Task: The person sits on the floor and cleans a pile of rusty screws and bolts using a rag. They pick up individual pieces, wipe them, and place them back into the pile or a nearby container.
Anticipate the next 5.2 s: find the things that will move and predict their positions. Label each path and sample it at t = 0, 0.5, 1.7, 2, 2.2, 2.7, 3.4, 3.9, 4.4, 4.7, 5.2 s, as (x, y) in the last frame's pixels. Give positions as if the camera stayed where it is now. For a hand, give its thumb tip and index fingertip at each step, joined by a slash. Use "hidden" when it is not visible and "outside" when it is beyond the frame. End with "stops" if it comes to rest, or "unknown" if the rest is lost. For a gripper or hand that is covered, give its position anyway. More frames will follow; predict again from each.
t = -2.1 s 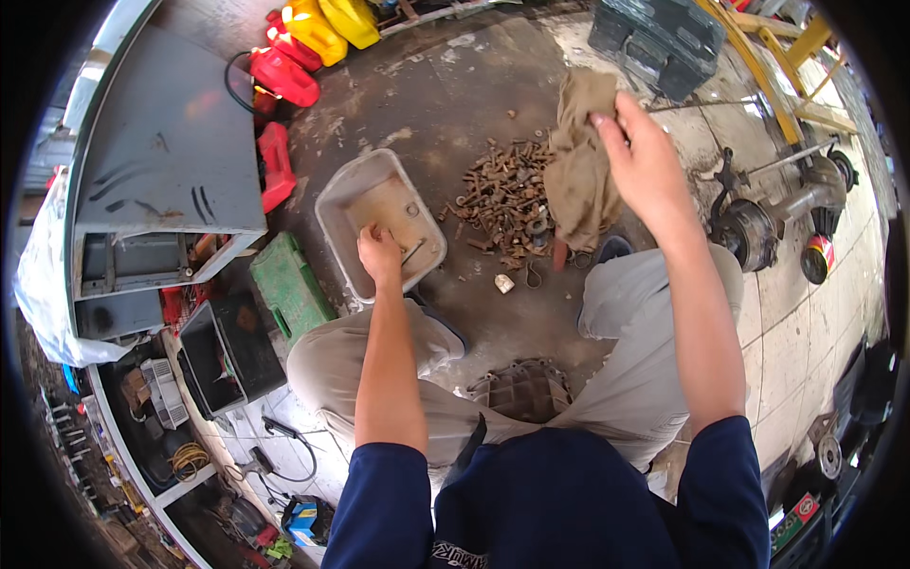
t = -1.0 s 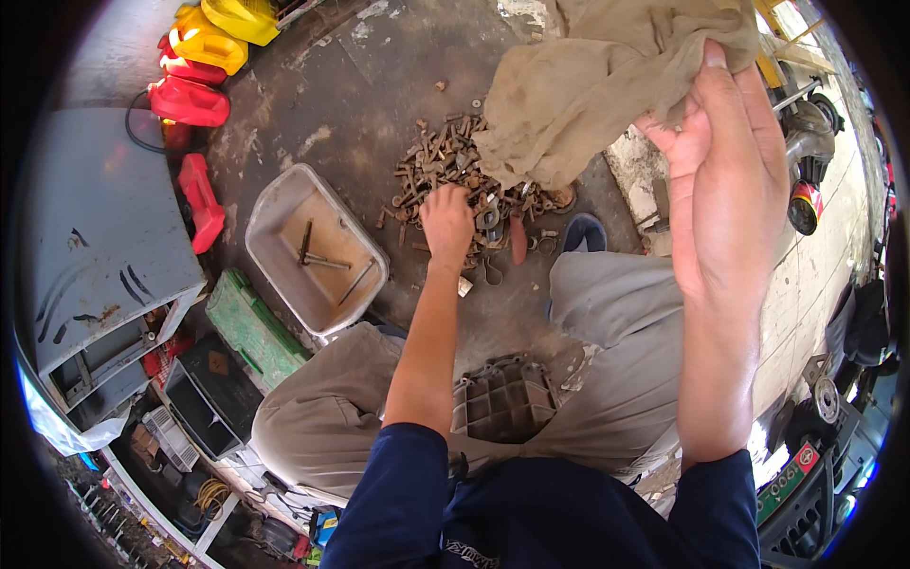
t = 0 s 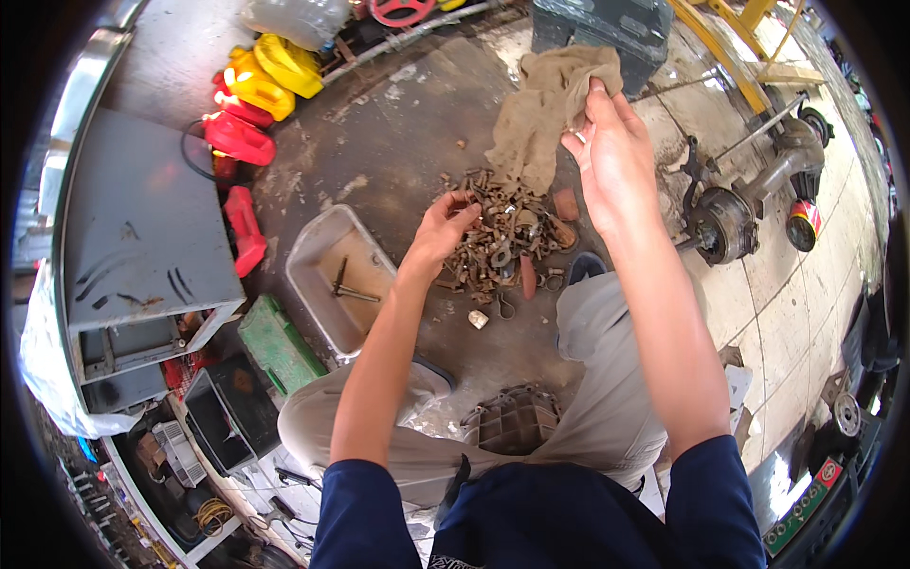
brown cloth rag: (546, 114) (415, 216) (426, 299) (414, 302) (416, 307) (426, 304) (440, 211) (439, 222) (443, 238) (473, 214) (441, 241)
dark metal rod with flat end: (458, 208) (361, 239) (381, 269) (366, 273) (360, 271) (373, 270) (377, 257) (402, 268) (412, 283) (435, 261) (416, 280)
left hand: (477, 203)/(475, 205) (377, 245)/(381, 236) (404, 267)/(397, 265) (383, 263)/(383, 263) (368, 262)/(370, 255) (390, 271)/(390, 253) (390, 274)/(376, 249) (425, 272)/(407, 251) (433, 288)/(416, 278) (439, 283)/(418, 273) (437, 278)/(416, 269)
right hand: (592, 84)/(580, 81) (434, 223)/(413, 208) (426, 278)/(418, 265) (419, 289)/(409, 277) (421, 296)/(417, 285) (429, 286)/(422, 284) (464, 201)/(452, 222) (445, 237)/(431, 198) (449, 239)/(427, 206) (501, 163)/(465, 165) (432, 249)/(418, 231)

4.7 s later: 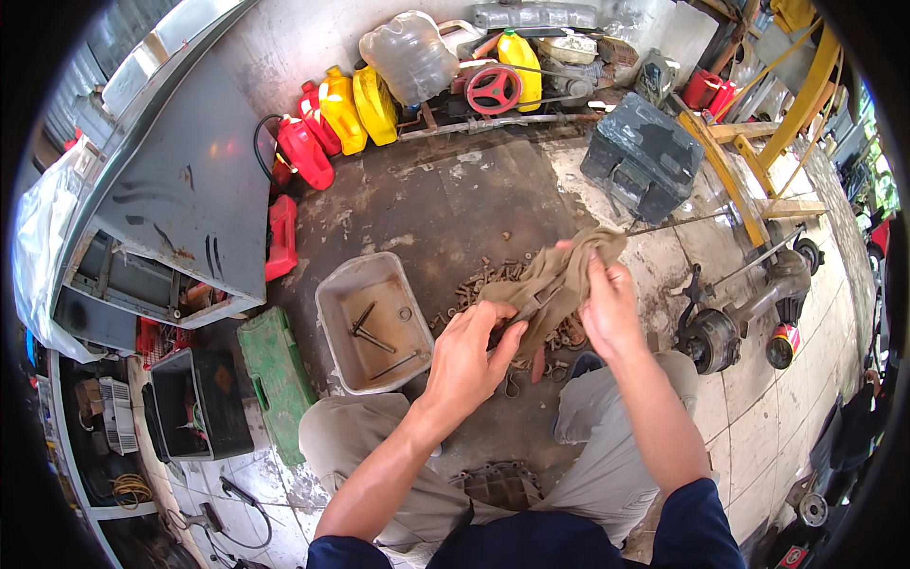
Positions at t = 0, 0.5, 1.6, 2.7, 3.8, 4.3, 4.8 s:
brown cloth rag: (557, 283) (530, 297) (531, 303) (534, 326) (553, 316) (553, 312) (558, 311)
dark metal rod with flat end: (522, 310) (495, 324) (478, 281) (493, 294) (499, 322) (509, 306) (508, 305)
left hand: (520, 328)/(505, 316) (512, 326)/(498, 314) (488, 299)/(490, 299) (493, 302)/(484, 282) (494, 315)/(491, 349) (503, 325)/(493, 303) (505, 318)/(495, 300)
right hand: (589, 251)/(560, 246) (522, 300)/(512, 285) (535, 286)/(514, 277) (546, 280)/(542, 274) (555, 285)/(551, 280) (562, 282)/(555, 275) (565, 279)/(556, 277)

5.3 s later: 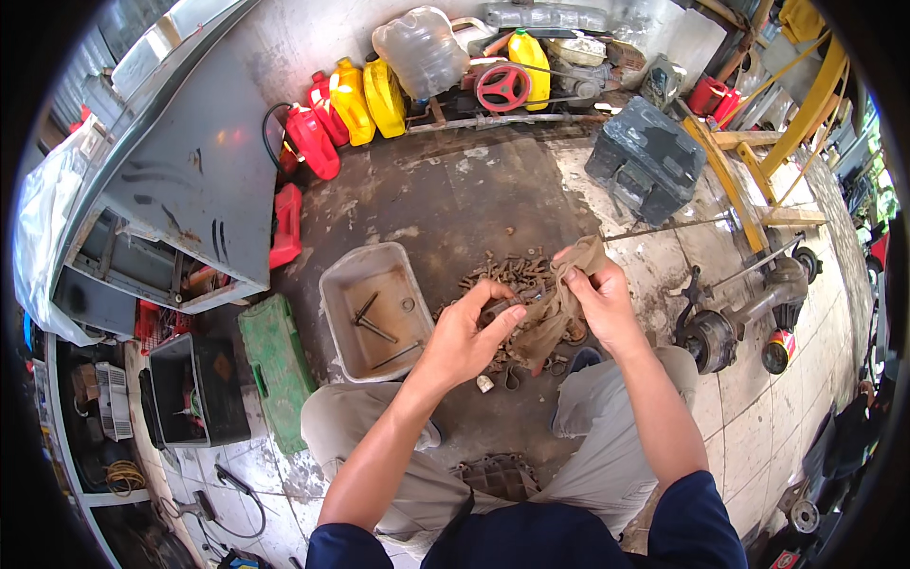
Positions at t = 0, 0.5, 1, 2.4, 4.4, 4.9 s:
brown cloth rag: (553, 304) (558, 293) (537, 326) (533, 321) (605, 246) (590, 234)
dark metal rod with flat end: (513, 299) (526, 306) (491, 296) (508, 298) (379, 327) (379, 327)
left hand: (519, 307)/(509, 306) (519, 304)/(525, 326) (500, 290)/(498, 292) (505, 299)/(497, 318) (489, 350)/(486, 335) (496, 323)/(489, 312)
right hand: (565, 269)/(560, 259) (561, 274)/(581, 245) (543, 289)/(540, 276) (541, 299)/(536, 290) (616, 210)/(619, 199) (602, 210)/(601, 197)

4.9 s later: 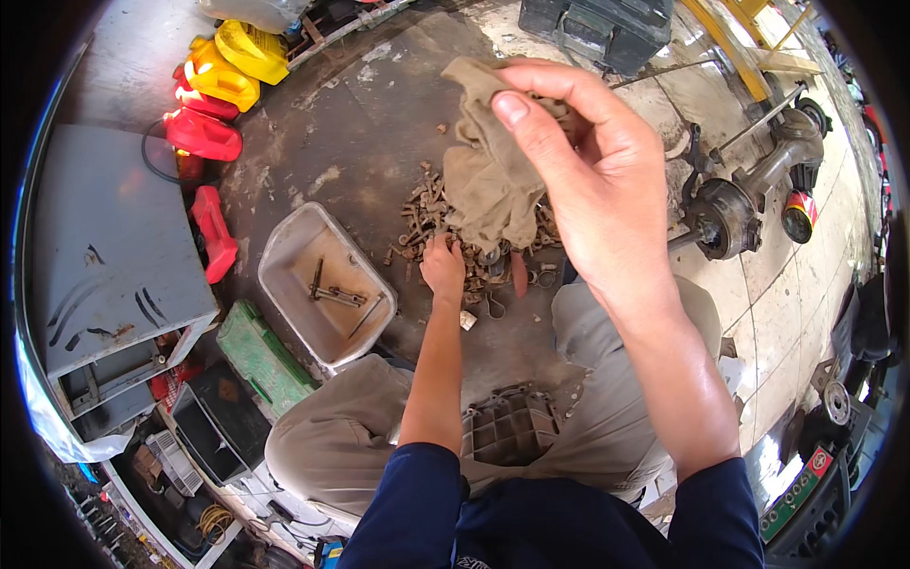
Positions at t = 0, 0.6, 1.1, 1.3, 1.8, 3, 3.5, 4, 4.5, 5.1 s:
brown cloth rag: (491, 164) (517, 154) (427, 289) (407, 324) (416, 320) (440, 340) (444, 295) (448, 325) (438, 318) (433, 328)
long rusty bolt with nut: hidden (401, 217) (365, 292) (343, 305) (377, 314) (387, 312) (400, 310) (406, 303) (394, 310) (381, 320)
left hand: (457, 245)/(446, 235) (384, 217)/(395, 211) (351, 311)/(347, 287) (347, 319)/(339, 292) (358, 307)/(381, 312) (383, 314)/(408, 324) (405, 316)/(428, 320) (407, 311)/(424, 310) (392, 321)/(413, 344) (385, 326)/(375, 304)
right hand: (503, 108)/(497, 81) (518, 90)/(506, 66) (441, 217)/(412, 191) (415, 270)/(386, 235) (418, 299)/(394, 265) (433, 296)/(423, 264) (444, 278)/(436, 257) (437, 284)/(431, 260) (430, 300)/(424, 272) (425, 296)/(419, 268)

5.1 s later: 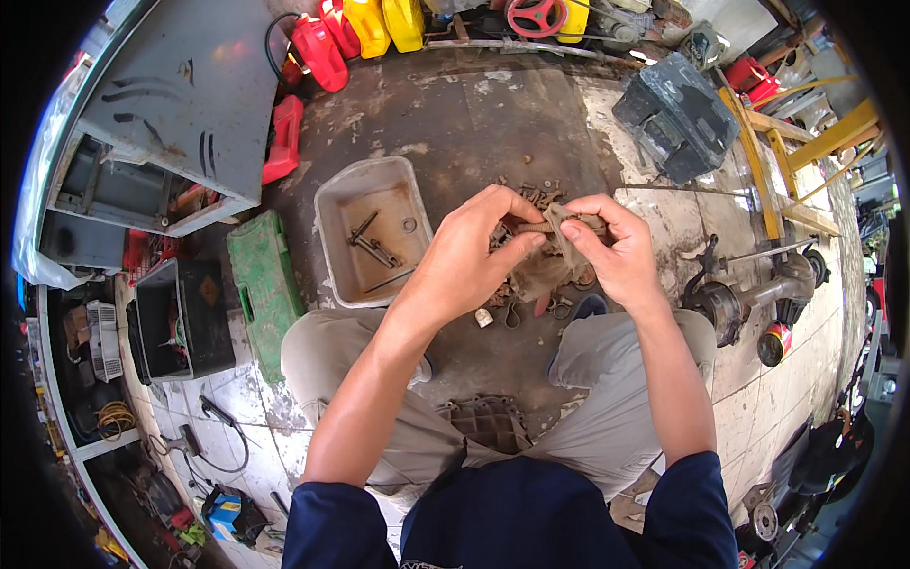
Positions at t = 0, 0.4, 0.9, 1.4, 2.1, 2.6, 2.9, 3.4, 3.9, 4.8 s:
brown cloth rag: (552, 256) (556, 257) (570, 224) (574, 216) (573, 220) (565, 241) (585, 225) (569, 230) (546, 246) (571, 264)
long rusty bolt with nut: (532, 228) (539, 231) hidden hidden (552, 227) (539, 224) (542, 212) (552, 210) (531, 209) (550, 225)
left hand: (538, 231)/(530, 216) (546, 234)/(529, 250) (557, 231)/(564, 270) (555, 222)/(588, 274) (555, 232)/(570, 259) (543, 233)/(526, 222) (539, 224)/(532, 209) (549, 234)/(554, 221) (535, 227)/(532, 217) (532, 228)/(518, 211)
right hand: (562, 229)/(562, 211) (568, 221)/(565, 203) (573, 212)/(573, 192) (581, 209)/(582, 196) (573, 209)/(579, 198) (583, 209)/(587, 197) (614, 191)/(614, 181) (585, 211)/(581, 195) (562, 234)/(556, 205) (551, 241)/(550, 215)

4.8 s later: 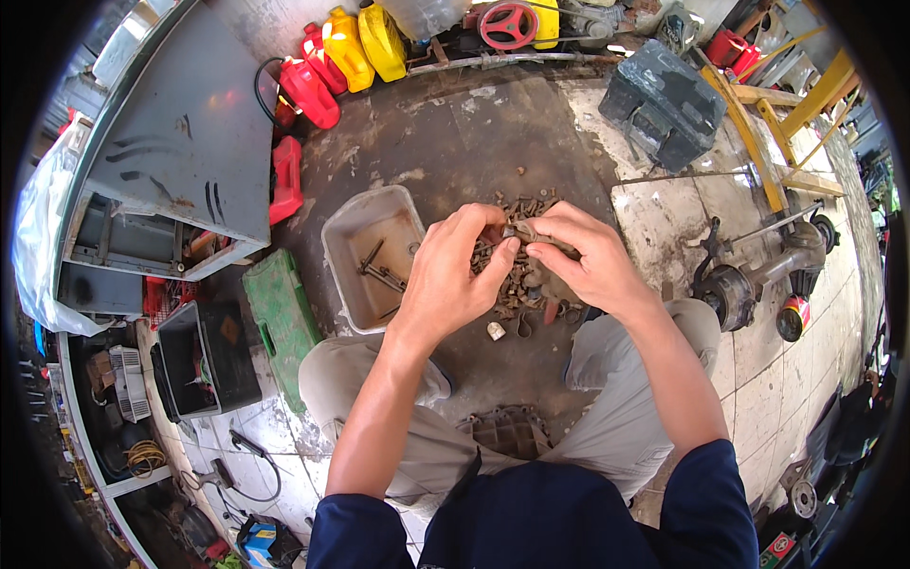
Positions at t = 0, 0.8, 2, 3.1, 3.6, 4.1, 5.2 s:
brown cloth rag: (555, 270) (543, 277) (533, 276) (525, 277) (536, 251) (517, 266) (526, 244)
long rusty bolt with nut: (529, 236) (532, 240) (527, 238) (517, 237) (456, 223) (521, 246) (513, 224)
left hand: (511, 241)/(496, 227) (512, 249)/(502, 231) (520, 247)/(507, 235) (490, 220)/(481, 234) (433, 190)/(465, 217) (494, 226)/(505, 230) (481, 213)/(492, 209)
right hand: (532, 251)/(529, 226) (539, 251)/(532, 229) (541, 245)/(529, 228) (542, 237)/(527, 232) (575, 205)/(541, 197) (541, 243)/(527, 215) (543, 220)/(534, 223)

